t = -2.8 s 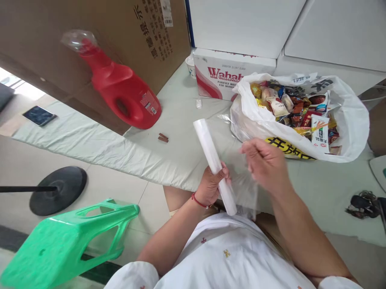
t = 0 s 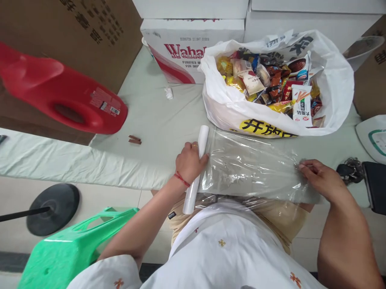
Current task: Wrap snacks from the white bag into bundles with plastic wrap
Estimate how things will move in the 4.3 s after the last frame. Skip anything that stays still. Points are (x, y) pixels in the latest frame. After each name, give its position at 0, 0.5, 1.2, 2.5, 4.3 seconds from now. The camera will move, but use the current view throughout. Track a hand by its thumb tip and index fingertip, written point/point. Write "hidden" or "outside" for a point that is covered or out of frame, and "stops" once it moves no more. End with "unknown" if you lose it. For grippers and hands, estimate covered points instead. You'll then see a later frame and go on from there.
roll of plastic wrap: (196, 169) (190, 169) (177, 169) (100, 170) (100, 170)
left hand: (206, 154)/(198, 146) (196, 147)/(193, 145) (180, 142)/(170, 143) (169, 150)/(176, 148) (239, 152)/(242, 138)
right hand: (299, 166)/(303, 168) (227, 156)/(230, 141) stops

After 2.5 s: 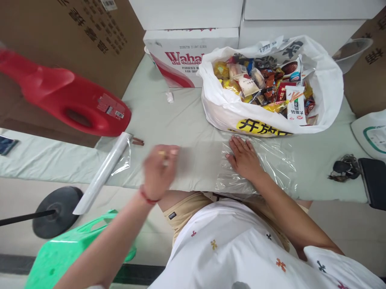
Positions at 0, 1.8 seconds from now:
left hand: (170, 149)/(177, 148) (237, 151)/(240, 138)

